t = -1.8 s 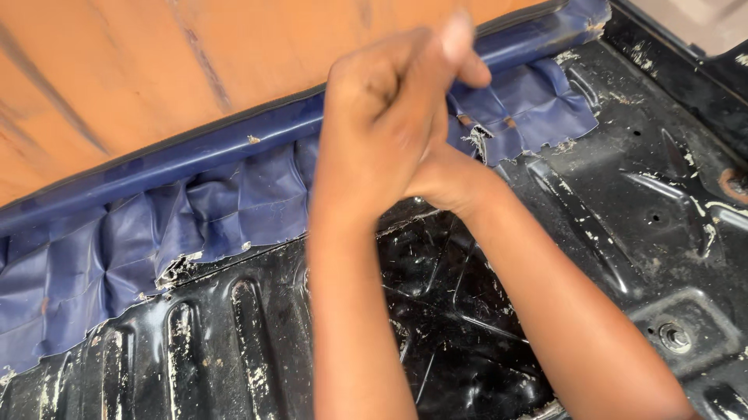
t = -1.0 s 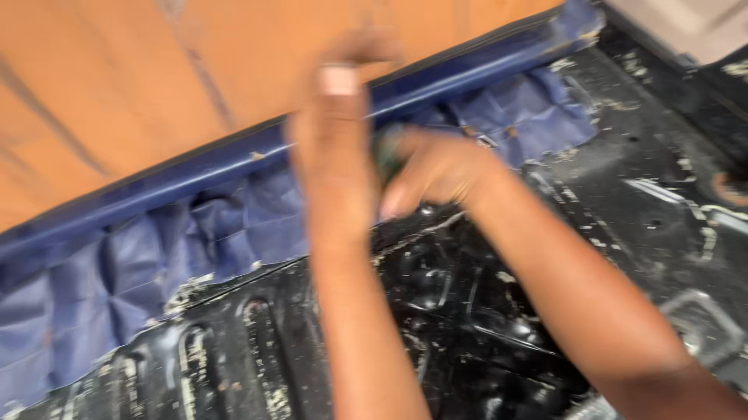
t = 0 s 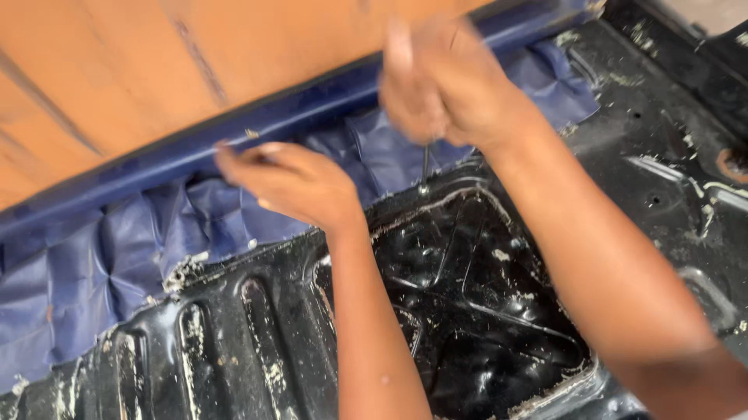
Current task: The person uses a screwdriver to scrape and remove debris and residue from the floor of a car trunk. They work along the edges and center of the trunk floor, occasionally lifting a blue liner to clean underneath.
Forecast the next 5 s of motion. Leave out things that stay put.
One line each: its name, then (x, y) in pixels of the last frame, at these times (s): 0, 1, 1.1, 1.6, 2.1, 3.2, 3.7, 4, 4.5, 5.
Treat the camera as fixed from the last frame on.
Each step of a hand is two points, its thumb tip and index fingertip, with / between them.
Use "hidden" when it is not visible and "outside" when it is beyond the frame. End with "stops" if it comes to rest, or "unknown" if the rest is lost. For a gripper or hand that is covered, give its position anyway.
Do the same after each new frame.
green-handled screwdriver: (428, 146) (426, 138) (434, 115) (439, 133) (384, 182) (444, 110) (472, 134) (451, 132) (443, 133) (435, 133)
left hand: (273, 139)/(219, 132) (340, 133)/(301, 94) (343, 133)/(305, 93) (386, 159)/(360, 140) (385, 200)/(360, 175) (377, 223)/(341, 202) (379, 225)/(342, 204) stops
right hand: (406, 28)/(442, 88) (411, 56)/(436, 115) (401, 47)/(428, 105) (443, 36)/(436, 106) (309, 172)/(338, 201) (409, 39)/(406, 73) (441, 97)/(450, 140) (433, 41)/(428, 86) (415, 195)/(429, 219) (429, 51)/(454, 109)

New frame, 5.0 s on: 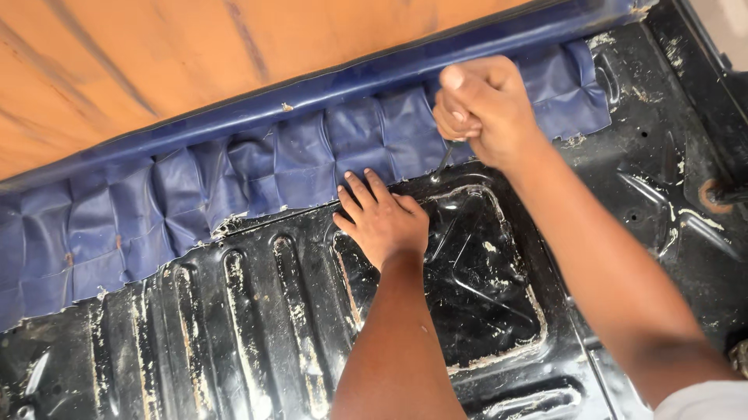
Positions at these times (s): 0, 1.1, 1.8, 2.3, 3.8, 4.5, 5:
green-handled screwdriver: (453, 138) (536, 110) (423, 90) (417, 117) (422, 106) (347, 110) (438, 95)
blue pleated vinyl liner: (304, 161) (305, 151) (301, 152) (303, 151) (297, 147) stops
left hand: (396, 196)/(364, 171) (390, 151)/(362, 117) (385, 147)/(364, 114) (380, 144)/(364, 112) (377, 140)/(359, 109) (379, 154)/(364, 127) (378, 138)/(361, 106)
right hand: (460, 67)/(474, 115) (572, 55)/(570, 86) outside/(407, 22) (386, 19)/(396, 26) (404, 44)/(427, 26) (333, 83)/(339, 80) (437, 32)/(447, 13)

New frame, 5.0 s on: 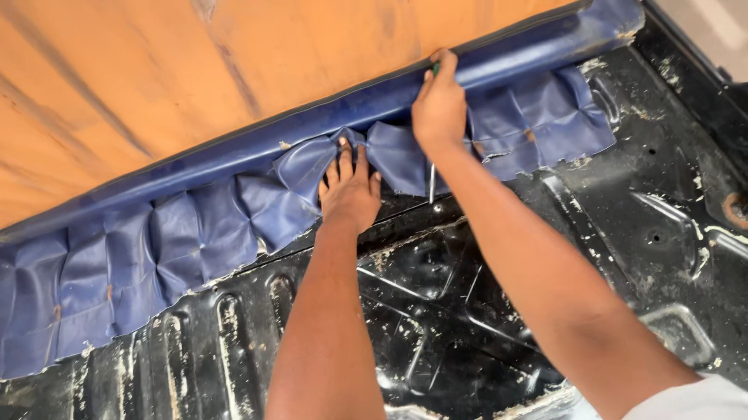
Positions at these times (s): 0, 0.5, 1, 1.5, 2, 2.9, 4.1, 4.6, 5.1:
green-handled screwdriver: (435, 128) (426, 138) (430, 110) (437, 107) (427, 123) stops
blue pleated vinyl liner: (299, 183) (295, 172) (276, 185) stops
left hand: (378, 174)/(359, 144) (376, 168)/(355, 133) (331, 186)/(328, 164) (424, 417)/outside (388, 385)/(410, 407) (372, 385)/(392, 404) outside outside outside
right hand: (428, 70)/(437, 53) (414, 104)/(435, 60) (419, 81)/(446, 44) (420, 84)/(449, 47) (663, 322)/(667, 298) (641, 318)/(638, 303) outside/(450, 395) (423, 363)/(417, 388) (423, 372)/(425, 391)

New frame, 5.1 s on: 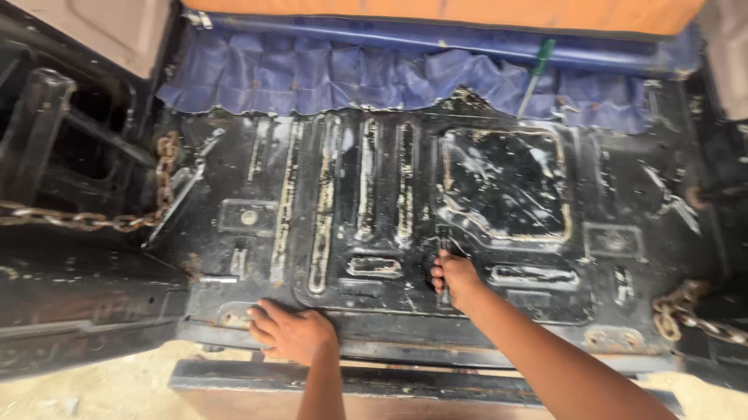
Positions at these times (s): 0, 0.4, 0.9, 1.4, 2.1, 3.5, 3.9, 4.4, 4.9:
left hand: (297, 318)/(259, 305) (286, 311)/(258, 301) (265, 301)/(246, 283) (266, 300)/(245, 281) (270, 291)/(240, 271) (291, 221)/(264, 207) (287, 218)/(261, 201) (283, 219)/(256, 204) (276, 219)/(251, 205)
right hand: (440, 252)/(438, 263) (443, 240)/(428, 248) (444, 242)/(436, 257) (444, 242)/(436, 253) (443, 238)/(435, 254) (448, 258)/(444, 276) (433, 250)/(433, 269) (433, 260)/(428, 272) (526, 214)/(526, 200)

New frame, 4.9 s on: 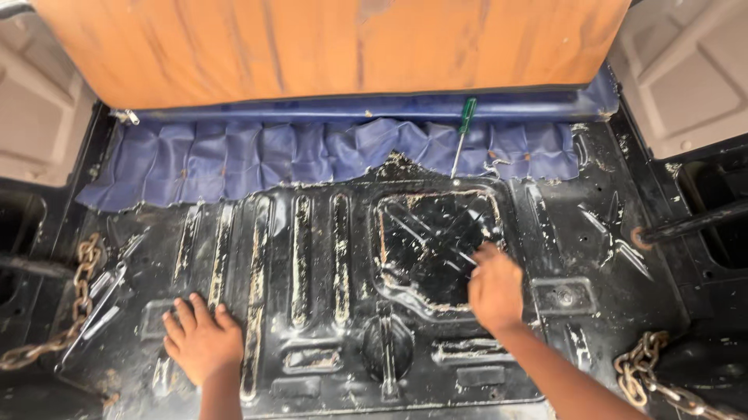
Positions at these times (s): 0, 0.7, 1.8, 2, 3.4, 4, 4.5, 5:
green-handled screwdriver: (463, 133) (463, 133) (491, 164) (503, 162) outside outside outside outside
left hand: (220, 307)/(192, 294) (398, 265)/(367, 246) (400, 281)/(365, 257) (400, 280)/(365, 255) outside outside outside outside
right hand: (476, 274)/(474, 259) (472, 276)/(470, 270) (537, 126)/(515, 138) (555, 130)/(530, 145) outside outside outside outside

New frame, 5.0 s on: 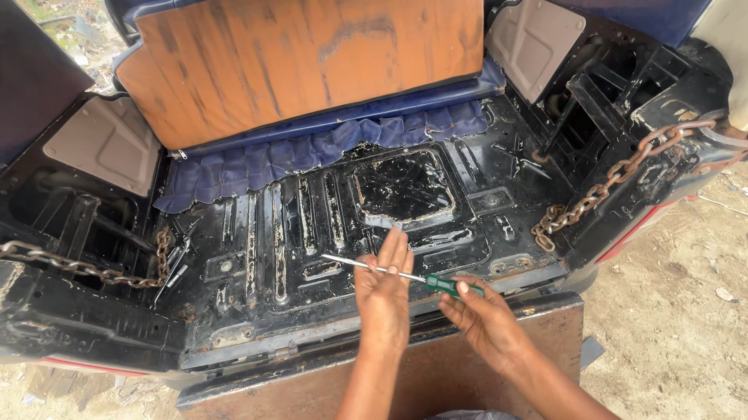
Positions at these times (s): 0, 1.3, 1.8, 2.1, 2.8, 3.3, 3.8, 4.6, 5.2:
green-handled screwdriver: (425, 281) (539, 210) (524, 190) (523, 203) (512, 201) (538, 228) (524, 206) (539, 209) (524, 199)
left hand: (393, 263)/(378, 260) (402, 290)/(391, 271) (404, 300)/(394, 278) (404, 303)/(394, 280) (407, 306)/(396, 282) (407, 301)/(396, 281) stops
right hand: (466, 280)/(456, 283) (556, 169)/(551, 181) (567, 154)/(543, 167) (570, 167)/(543, 174) (552, 155)/(531, 167) (599, 223)/(570, 222) (569, 173)/(550, 185) (557, 192)/(576, 187) (532, 175)/(540, 179)

